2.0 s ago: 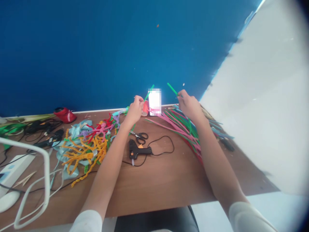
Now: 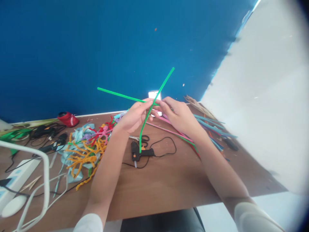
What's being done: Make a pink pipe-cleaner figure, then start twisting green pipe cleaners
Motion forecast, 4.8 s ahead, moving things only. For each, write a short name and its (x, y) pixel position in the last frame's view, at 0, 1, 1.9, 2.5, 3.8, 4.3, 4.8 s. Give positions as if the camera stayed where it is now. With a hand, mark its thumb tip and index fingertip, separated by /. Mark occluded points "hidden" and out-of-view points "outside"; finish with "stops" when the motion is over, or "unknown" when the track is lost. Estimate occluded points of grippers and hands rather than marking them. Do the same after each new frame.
green pipe cleaner: (153, 104) (151, 103) (157, 103) (155, 104) (156, 116) (153, 117) (157, 109)
green pipe cleaner: (142, 101) (145, 103) (152, 100) (149, 104) (150, 104) (152, 104) (153, 104)
left hand: (156, 103)/(162, 105) (155, 99)/(162, 106) (160, 106)/(159, 108) (158, 99)/(163, 105) (158, 101)/(157, 111) (157, 102)/(157, 107) (158, 101)/(159, 107)
right hand: (162, 103)/(162, 110) (164, 110)/(165, 118) (167, 104)/(167, 107) (165, 108)/(164, 114) (156, 111)/(155, 113) (155, 111)/(159, 108) (155, 112)/(156, 112)

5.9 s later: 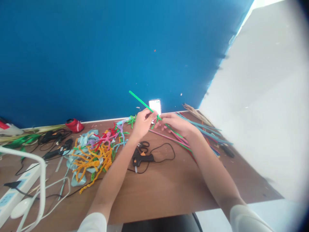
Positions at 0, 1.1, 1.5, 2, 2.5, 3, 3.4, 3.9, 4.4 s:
green pipe cleaner: (158, 119) (158, 125) (156, 121) (156, 124) (155, 123) stops
left hand: (158, 112)/(157, 115) (159, 118)/(156, 120) (159, 121)/(155, 122) (158, 118)/(156, 121) (158, 118)/(156, 122) (156, 122)/(152, 128) (155, 120)/(151, 127) (153, 118)/(148, 124) (155, 116)/(151, 124)
right hand: (159, 124)/(155, 124) (158, 117)/(157, 119) (158, 117)/(160, 119) (159, 123)/(160, 121) (158, 120)/(160, 121) (158, 119)/(161, 122) (158, 120)/(162, 122) (155, 122)/(155, 122) (155, 122)/(160, 125)

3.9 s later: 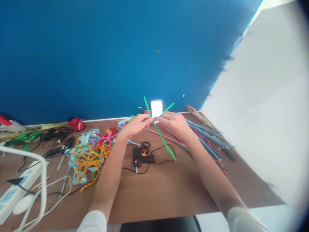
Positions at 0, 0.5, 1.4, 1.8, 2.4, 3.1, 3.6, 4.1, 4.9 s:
green pipe cleaner: (154, 123) (156, 123) (154, 120) (155, 116) (155, 116) (154, 116) (156, 114) (157, 114) (153, 114)
green pipe cleaner: (155, 119) (159, 118) (159, 115) (154, 115) (152, 116) (154, 114) (156, 115) (155, 114) (155, 111)
left hand: (155, 119)/(150, 125) (158, 118)/(153, 125) (157, 114)/(154, 120) (155, 118)/(154, 119) (154, 116)/(152, 123) (154, 120)/(156, 123) (153, 120)/(156, 122) (155, 120)/(156, 122) (153, 118)/(154, 120)
right hand: (157, 123)/(157, 123) (157, 124)/(162, 126) (156, 123)/(155, 119) (158, 118)/(157, 122) (158, 118)/(156, 120) (155, 119)/(156, 122) (156, 118)/(158, 121) (157, 116)/(158, 119) (157, 118)/(151, 114)

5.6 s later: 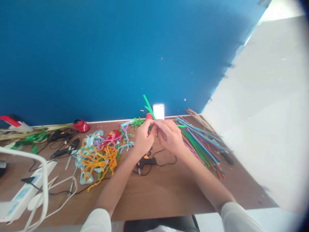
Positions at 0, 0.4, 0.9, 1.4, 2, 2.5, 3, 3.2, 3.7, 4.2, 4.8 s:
green pipe cleaner: (154, 119) (158, 122) (157, 122) (157, 121) (154, 128) (154, 129) (154, 131) (155, 130) (155, 125) (154, 121) (156, 122)
left hand: (158, 125)/(158, 127) (158, 125)/(159, 126) (157, 124)/(157, 126) (157, 122)/(158, 123) (159, 124)/(157, 122) (157, 123)/(154, 123) (159, 126)/(157, 124) (159, 126)/(156, 122) (157, 125)/(154, 119) (156, 123)/(149, 120) (155, 120)/(152, 123)
right hand: (160, 129)/(153, 123) (162, 127)/(158, 118) (162, 126)/(157, 119) (162, 126)/(156, 120) (161, 127)/(156, 124) (160, 131)/(152, 128) (157, 130)/(154, 128) (159, 132)/(152, 129) (161, 127)/(159, 126) (156, 127)/(154, 124) (161, 125)/(157, 126)

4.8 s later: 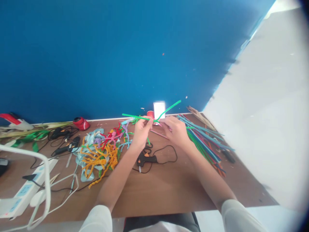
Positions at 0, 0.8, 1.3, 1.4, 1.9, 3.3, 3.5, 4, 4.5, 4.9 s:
green pipe cleaner: (157, 121) (159, 120) (159, 130) (160, 132) (164, 135) (159, 121) (159, 121) (160, 122) (161, 122) (159, 124)
green pipe cleaner: (154, 121) (156, 120) (158, 127) (160, 127) (163, 130) (157, 120) (157, 121) stops
left hand: (155, 119)/(153, 121) (155, 118)/(153, 125) (160, 127)/(155, 134) (161, 130)/(156, 137) (167, 136)/(165, 137) (157, 121)/(159, 121) (158, 122)/(160, 121) (158, 123)/(161, 123) (160, 124)/(161, 126) (156, 120)/(155, 128)
right hand: (162, 124)/(158, 124) (163, 123)/(159, 124) (161, 127)/(158, 125) (161, 128)/(157, 126) (163, 131)/(158, 126) (163, 121)/(165, 123) (157, 129)/(159, 131) (168, 119)/(162, 131) (159, 128)/(162, 136) (162, 128)/(161, 133)

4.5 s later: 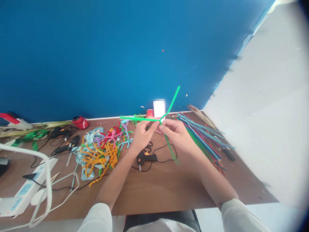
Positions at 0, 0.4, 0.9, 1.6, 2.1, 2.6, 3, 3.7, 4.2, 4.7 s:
green pipe cleaner: (160, 121) (158, 123) (157, 122) (159, 134) (163, 132) (156, 121) (156, 120) (158, 123) (157, 124) (156, 117)
green pipe cleaner: (158, 121) (156, 121) (155, 121) (159, 129) (161, 129) (154, 119) (154, 119) (155, 121) (153, 122) (153, 119)
left hand: (159, 122)/(160, 125) (156, 119)/(154, 126) (154, 117)/(153, 127) (161, 131)/(153, 135) (167, 134)/(168, 134) (156, 121)/(156, 128) (153, 122)/(156, 123) (157, 121)/(156, 124) (156, 120)/(150, 127) (155, 118)/(154, 119)
right hand: (158, 127)/(162, 134) (162, 127)/(161, 131) (161, 127)/(156, 128) (159, 130)/(157, 128) (162, 127)/(165, 107) (167, 123)/(164, 124) (169, 116)/(161, 113) (156, 128)/(167, 136) (162, 125)/(171, 131) (158, 122)/(157, 121)

